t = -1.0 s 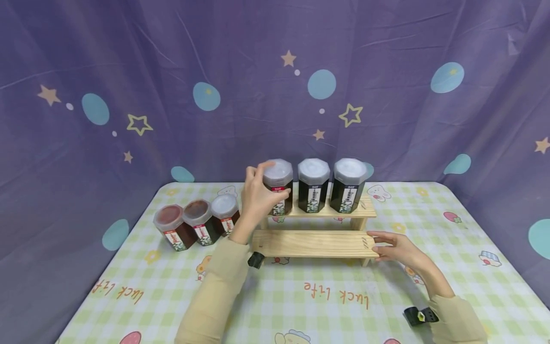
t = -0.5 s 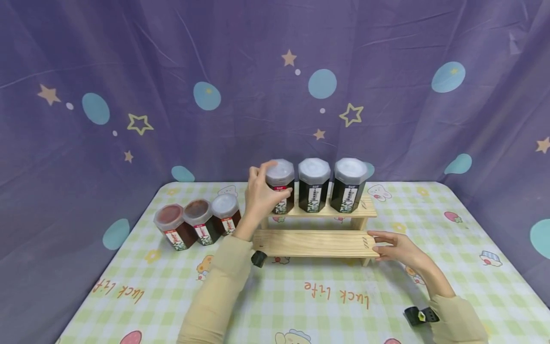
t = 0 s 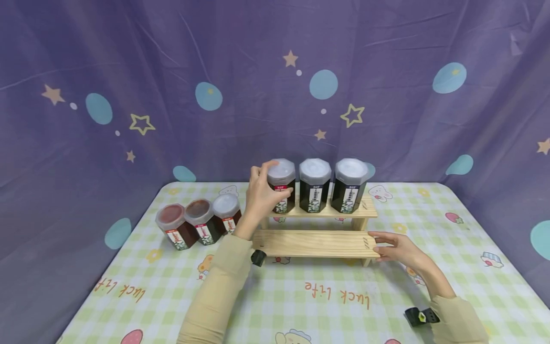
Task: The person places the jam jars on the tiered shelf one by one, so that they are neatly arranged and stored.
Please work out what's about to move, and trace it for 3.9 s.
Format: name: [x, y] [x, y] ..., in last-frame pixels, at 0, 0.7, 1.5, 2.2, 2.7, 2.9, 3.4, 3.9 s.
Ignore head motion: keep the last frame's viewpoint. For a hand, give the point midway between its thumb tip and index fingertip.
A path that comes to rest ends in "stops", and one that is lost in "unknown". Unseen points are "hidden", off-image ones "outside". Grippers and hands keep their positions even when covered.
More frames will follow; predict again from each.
left hand: [279, 175] [279, 176] [268, 179] [245, 198] [223, 207] [213, 208] [191, 214] [173, 219]

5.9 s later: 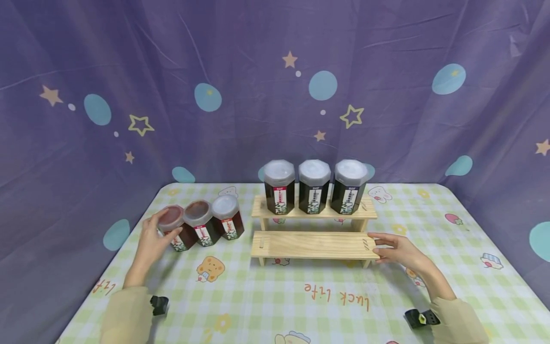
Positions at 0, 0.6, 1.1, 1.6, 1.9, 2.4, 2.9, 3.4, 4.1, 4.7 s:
red jam jar: [176, 228] [177, 228] [176, 229] [175, 233] [174, 237] [174, 239] [185, 239] [210, 235] [244, 230] [270, 230]
left hand: [167, 219] [168, 219] [167, 220] [167, 223] [166, 226] [165, 228] [178, 227] [204, 222] [240, 217] [268, 218]

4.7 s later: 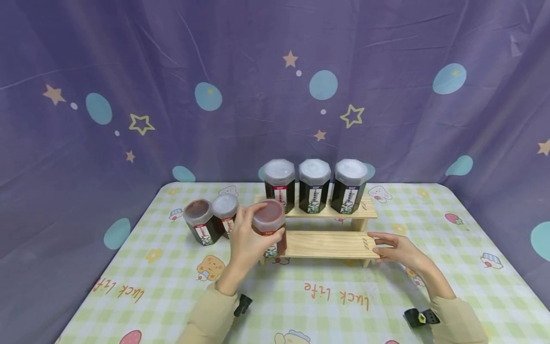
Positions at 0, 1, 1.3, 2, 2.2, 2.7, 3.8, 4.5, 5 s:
red jam jar: [270, 228] [314, 228] [327, 230] [346, 232] [350, 232] [354, 229] stops
left hand: [268, 217] [314, 218] [326, 220] [346, 223] [349, 222] [354, 220] [356, 221] [339, 226] [321, 233]

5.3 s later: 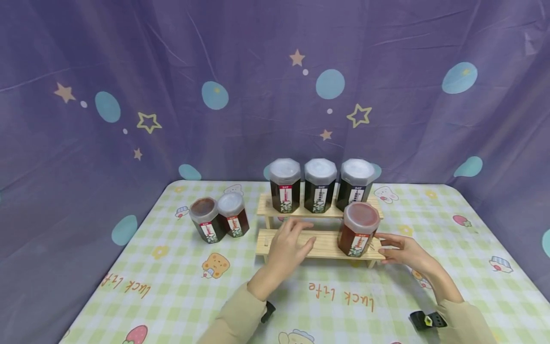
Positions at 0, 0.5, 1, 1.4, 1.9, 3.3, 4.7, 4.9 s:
left hand: [308, 232] [280, 229] [251, 228] [227, 225] [208, 220] [201, 213] stops

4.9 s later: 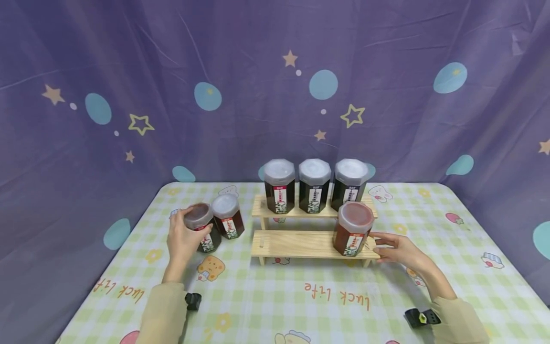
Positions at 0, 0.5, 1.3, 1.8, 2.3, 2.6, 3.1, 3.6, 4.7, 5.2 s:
dark brown jam jar: [203, 227] [201, 232] [207, 232] [221, 229] [238, 227] [250, 226] [266, 225] [280, 226] [310, 227] [317, 228]
left hand: [195, 217] [193, 221] [200, 221] [214, 217] [232, 216] [243, 215] [261, 214] [276, 215] [307, 218] [314, 219]

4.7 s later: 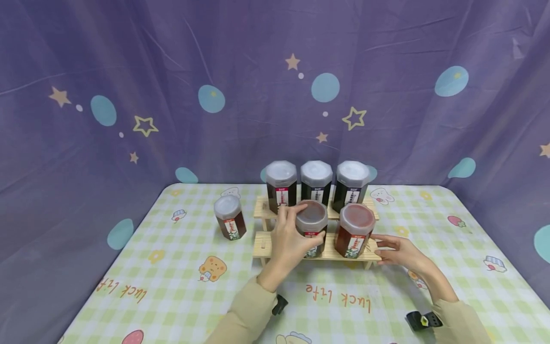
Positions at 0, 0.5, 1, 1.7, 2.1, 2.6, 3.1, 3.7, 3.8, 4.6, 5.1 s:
left hand: [309, 219] [315, 220] [317, 221] [317, 222] [317, 222] [308, 225] [291, 229] [265, 227] [258, 226] [233, 216] [227, 211]

